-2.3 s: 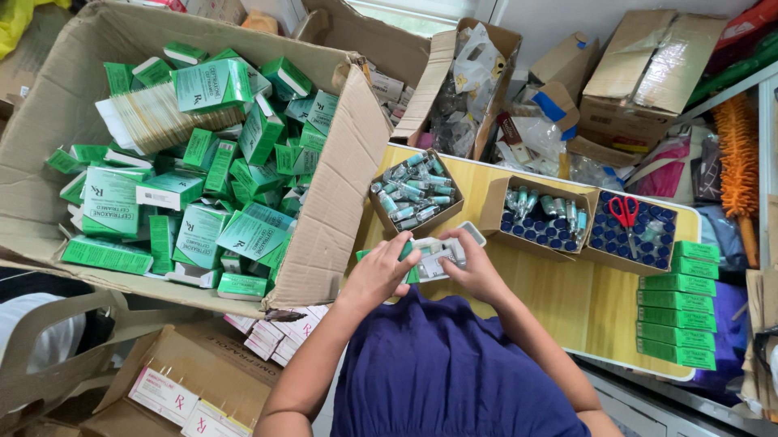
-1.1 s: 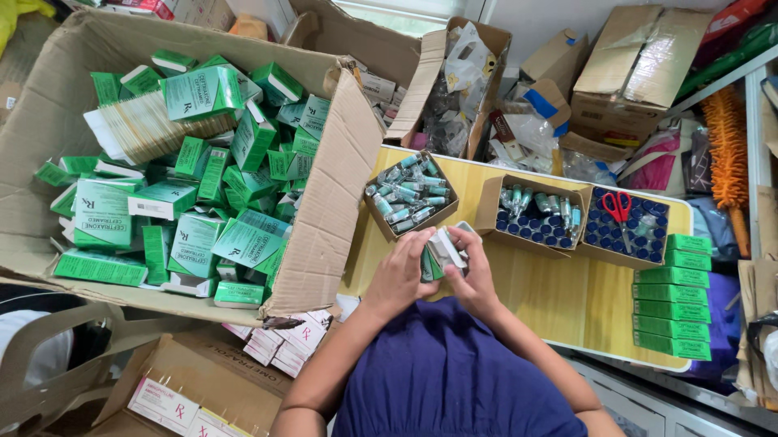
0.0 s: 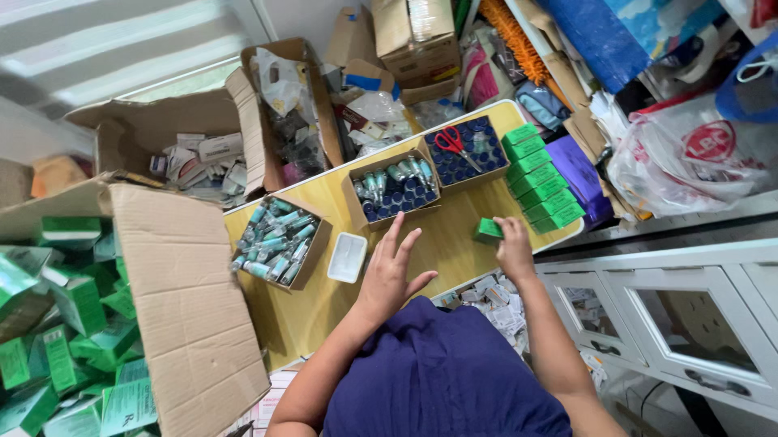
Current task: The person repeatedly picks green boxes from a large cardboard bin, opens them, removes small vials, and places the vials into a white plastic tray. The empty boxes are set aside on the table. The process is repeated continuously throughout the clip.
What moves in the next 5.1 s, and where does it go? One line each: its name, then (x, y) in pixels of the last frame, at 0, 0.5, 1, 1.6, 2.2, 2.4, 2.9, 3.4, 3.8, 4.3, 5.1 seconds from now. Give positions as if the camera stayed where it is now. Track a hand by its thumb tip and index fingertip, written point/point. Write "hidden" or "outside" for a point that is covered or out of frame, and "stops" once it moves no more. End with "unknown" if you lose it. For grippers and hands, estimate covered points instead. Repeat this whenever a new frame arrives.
green medicine box: (490, 229) (504, 197) (493, 189) stops
green medicine box: hidden hidden hidden hidden hidden hidden outside outside (200, 403) (312, 365) (277, 324)
white plastic tray: (348, 257) (348, 257) (348, 257) (348, 257) (348, 257) (348, 257) (348, 257) (348, 257) (348, 257) (348, 257) (332, 259)
left hand: (434, 275)/(417, 230) (441, 271)/(422, 235) (403, 287)/(375, 258) (187, 389)/(145, 387) outside outside outside outside (262, 383)/(184, 375) (342, 361)/(296, 334) (307, 333)/(262, 321)
right hand: (501, 240)/(496, 213) (489, 208)/(502, 188) (474, 204)/(497, 181) (213, 338)/(192, 334) (53, 320)/(28, 302) (20, 272)/(5, 235) (19, 424)/outside outside (275, 372)/(243, 361) (359, 360)/(310, 318) (348, 279)/(336, 273)

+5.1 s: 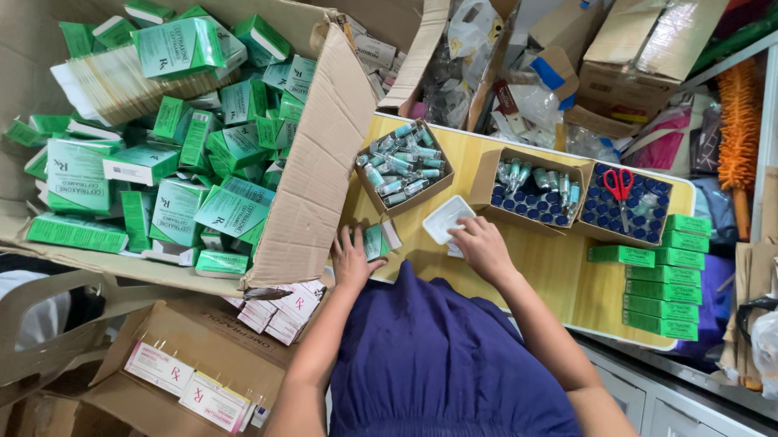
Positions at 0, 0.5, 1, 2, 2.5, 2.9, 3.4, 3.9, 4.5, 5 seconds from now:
white plastic tray: (447, 218) (443, 226) (452, 226) (479, 202) (449, 220) (422, 222) (428, 224) (451, 238) (419, 230) (419, 231)
glass vial with teal label: hidden hidden hidden hidden hidden (512, 184) (526, 180) (458, 247) (425, 238) (426, 239)
left hand: (383, 263)/(357, 229) (442, 257)/(425, 211) (448, 245)/(431, 205) (443, 236)/(428, 197) (459, 243)/(447, 197) (411, 225)/(419, 196) (406, 207)/(434, 202) (435, 215)/(461, 214) (400, 209)/(430, 209) (399, 210)/(429, 210)
right hand: (458, 245)/(452, 233) (446, 251)/(440, 242) (452, 252)/(450, 239) (498, 207)/(499, 207) (459, 226)/(458, 218) (508, 191)/(516, 181) (540, 189)/(543, 183) (473, 237)/(465, 228) (541, 198)/(540, 190) (528, 202)/(525, 193)

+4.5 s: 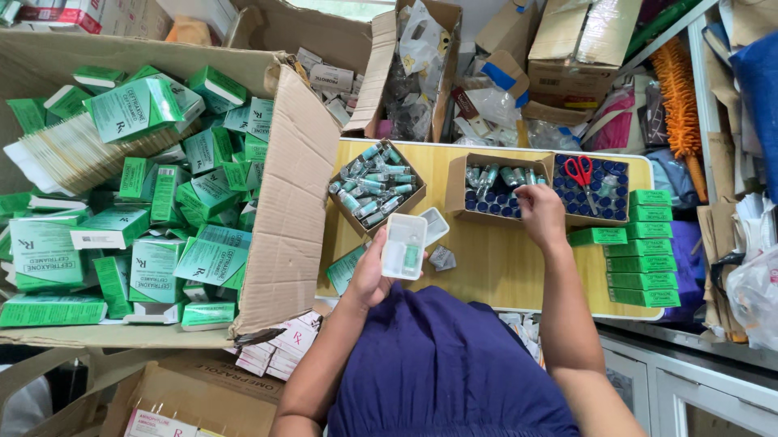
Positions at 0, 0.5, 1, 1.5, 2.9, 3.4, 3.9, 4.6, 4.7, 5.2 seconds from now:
green medicine box: (346, 268) (346, 268) (346, 268) (346, 268) (346, 268) (346, 268) (353, 262) (350, 270) (358, 269) (370, 260)
white plastic tray: (404, 246) (404, 248) (431, 251) (426, 252) (391, 240) (425, 261) (441, 261) (389, 267) (406, 247) (425, 239)
glass vial with teal label: (411, 254) (412, 255) (439, 262) (434, 266) (400, 246) hidden hidden hidden hidden hidden
glass vial with teal label: hidden (506, 198) (425, 253) (416, 261) (385, 251) hidden hidden hidden hidden hidden
folded paper leaflet: (442, 259) (442, 259) hidden hidden (446, 257) (426, 252) (441, 256) (389, 261) (404, 243) (422, 237)
left hand: (382, 229)/(412, 225) (381, 230)/(410, 226) (413, 231)/(436, 227) (408, 233)/(425, 223) (380, 233)/(388, 218) (413, 238)/(426, 230) (391, 264)/(379, 245) (386, 284)/(399, 265) (388, 287)/(411, 276) (397, 273)/(420, 266)
right hand: (517, 198)/(515, 191) (506, 203)/(501, 194) (451, 260)/(438, 254) (432, 256)/(430, 251) (453, 256)/(451, 251) (430, 255)/(435, 247) (448, 247)/(450, 247) (401, 251)/(402, 250) (414, 235)/(416, 235) (438, 229)/(447, 229)

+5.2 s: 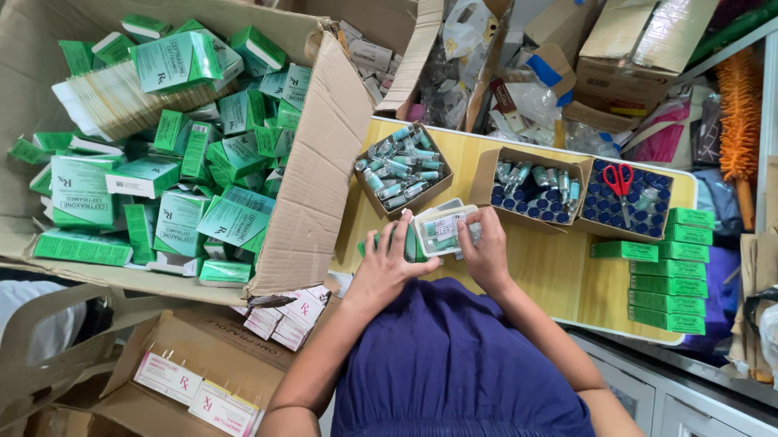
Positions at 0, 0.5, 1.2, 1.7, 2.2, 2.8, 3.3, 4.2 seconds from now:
green medicine box: (391, 245) (411, 242) (442, 235) (462, 243) (480, 241) (487, 239) (491, 241) (566, 249)
left hand: (413, 262)/(438, 258) (424, 260)/(451, 253) (441, 258)/(459, 226) (456, 271)/(449, 213) (467, 279)/(476, 273) (474, 272)/(489, 263) (481, 272)/(490, 244) (531, 282)/(543, 230)
right hand: (462, 222)/(470, 223) (460, 233)/(469, 231) (470, 240)/(460, 228) (478, 248)/(491, 221) (502, 240)/(499, 226) (490, 251)/(497, 233) (486, 257)/(491, 245) (549, 266)/(571, 241)

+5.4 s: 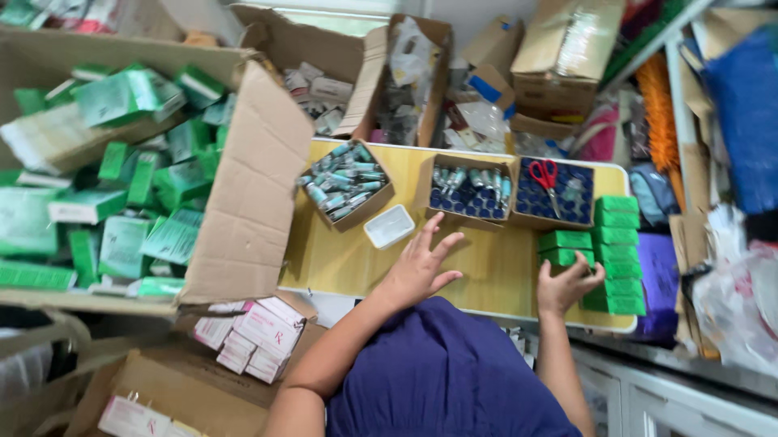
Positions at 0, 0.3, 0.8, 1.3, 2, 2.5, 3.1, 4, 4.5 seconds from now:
green medicine box: (569, 259) (562, 257) (528, 244) stops
green medicine box: (85, 204) (85, 204) (85, 204) (85, 204) (60, 175) (71, 172) (50, 158) (9, 185) (34, 211)
left hand: (459, 276)/(459, 233) (448, 279)/(445, 239) (363, 266)/(344, 230) (118, 263)/(78, 246) (63, 196)/(32, 177) (74, 194)/(34, 176) (67, 196)/(16, 179) outside outside
right hand: (548, 261)/(579, 253) (548, 261)/(577, 251) (416, 220)/(418, 213) (180, 199)/(170, 195) (53, 185)/(20, 162) (76, 183)/(52, 163) (39, 155)/(12, 136) (2, 152)/(22, 154) (53, 208)/(37, 194)

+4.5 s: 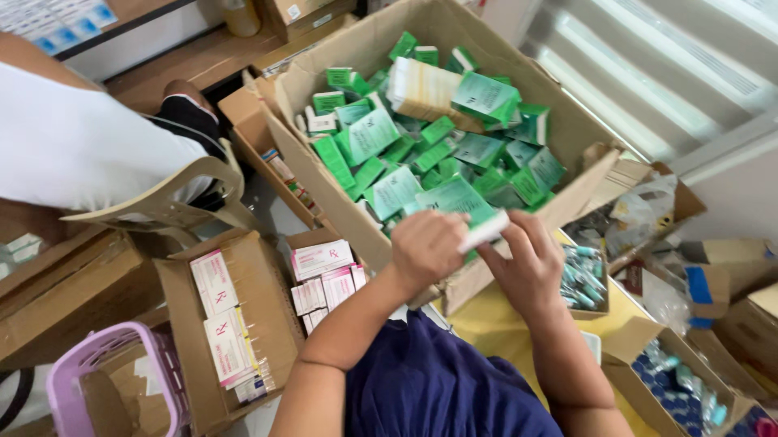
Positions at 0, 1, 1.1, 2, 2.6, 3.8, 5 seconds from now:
green medicine box: (468, 221) (554, 354) (554, 348) (556, 364) (539, 387) (494, 309) (491, 304)
stack of white plastic trays: (591, 348) (591, 348) (591, 348) (591, 348) (591, 348) (561, 357) (558, 365)
left hand: (469, 236)/(463, 229) (543, 371)/(548, 362) (547, 369)/(545, 360) (568, 395)/(566, 365) (560, 419)/(570, 378) (505, 342)/(502, 303) (545, 378)/(546, 329)
right hand: (485, 233)/(502, 227) (570, 357)/(573, 353) (569, 351)/(571, 353) (593, 380)/(620, 376) (556, 382)/(561, 389) (566, 382)/(561, 373) (559, 387)/(564, 384)

